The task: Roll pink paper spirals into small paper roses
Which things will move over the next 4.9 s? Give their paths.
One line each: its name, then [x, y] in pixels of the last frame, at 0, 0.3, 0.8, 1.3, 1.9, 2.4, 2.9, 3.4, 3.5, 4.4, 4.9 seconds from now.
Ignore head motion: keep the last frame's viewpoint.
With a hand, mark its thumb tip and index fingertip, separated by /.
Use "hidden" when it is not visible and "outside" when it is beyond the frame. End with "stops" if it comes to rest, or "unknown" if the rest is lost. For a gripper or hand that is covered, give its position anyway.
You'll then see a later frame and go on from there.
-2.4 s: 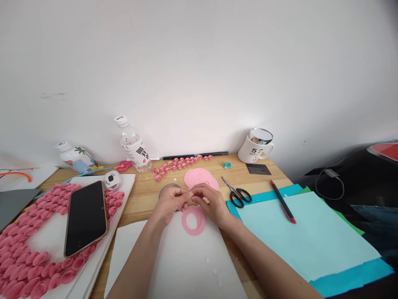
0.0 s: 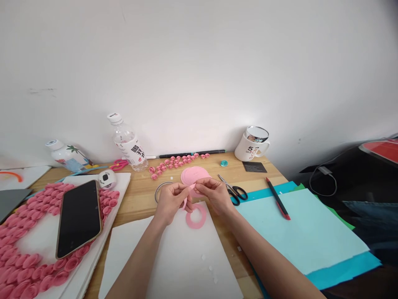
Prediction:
pink paper spiral: [193, 208] [194, 205] [189, 201] [190, 200] [189, 198] stops

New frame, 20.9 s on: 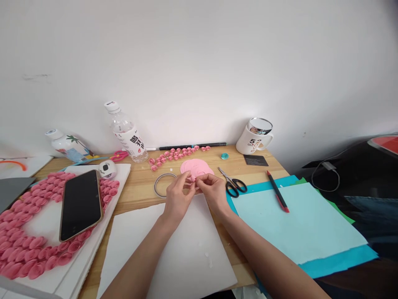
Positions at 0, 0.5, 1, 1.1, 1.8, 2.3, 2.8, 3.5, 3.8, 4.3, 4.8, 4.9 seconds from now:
pink paper spiral: [192, 179] [192, 178] [191, 179] [191, 179] [193, 177] [164, 167] [175, 168] [171, 169] [174, 170] [170, 169] [166, 170] [166, 170]
roll of white tape: [165, 185] [165, 185] [165, 185] [165, 185] [165, 185] [169, 186] [178, 184] [180, 181] [182, 181] [180, 180] [176, 178] [176, 178]
black-handled scissors: [233, 184] [233, 184] [233, 184] [233, 184] [233, 184] [233, 184] [233, 184] [233, 184] [233, 184] [233, 184] [226, 175] [227, 175]
left hand: [193, 184]/[194, 173] [193, 181]/[193, 177] [191, 181]/[192, 177] [190, 181]/[193, 176] [190, 181]/[195, 174] [165, 169]/[166, 161] [174, 170]/[178, 164] [170, 172]/[174, 165] [172, 174]/[176, 168] [170, 173]/[171, 165] [167, 172]/[166, 163] [167, 173]/[167, 163]
right hand: [196, 180]/[195, 182] [194, 182]/[193, 184] [193, 183]/[193, 185] [193, 183]/[193, 185] [193, 181]/[193, 184] [185, 195]/[175, 185] [179, 191]/[173, 192] [188, 179]/[185, 175] [190, 179]/[187, 176] [204, 178]/[198, 163] [236, 180]/[230, 179] [236, 180]/[230, 180]

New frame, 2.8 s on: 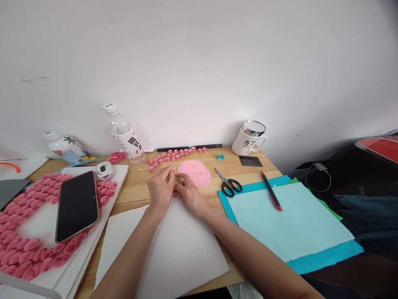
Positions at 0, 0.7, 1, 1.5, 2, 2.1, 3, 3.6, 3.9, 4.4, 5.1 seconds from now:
pink paper spiral: [172, 169] [169, 170] [171, 171] [167, 170] [163, 171] [164, 171] [164, 170] [164, 171] [163, 171] [163, 171] [176, 176]
black-handled scissors: [228, 184] [228, 184] [228, 184] [228, 184] [222, 176] [223, 176] [196, 178] [190, 187] [190, 187] [190, 186] [218, 190]
left hand: [171, 171]/[176, 165] [167, 173]/[171, 167] [169, 175]/[174, 169] [167, 174]/[169, 166] [164, 173]/[164, 164] [164, 174]/[164, 165] [163, 173]/[164, 166] [164, 174]/[165, 166] [163, 174]/[164, 165] [163, 173]/[164, 166] [174, 180]/[180, 174]
right hand: [176, 192]/[170, 192] [185, 180]/[182, 176] [187, 180]/[184, 177] [200, 178]/[194, 164] [231, 180]/[225, 180] [231, 180]/[226, 180] [199, 188]/[191, 173] [181, 197]/[183, 187] [182, 196]/[185, 188] [181, 195]/[185, 189] [217, 178]/[211, 179]

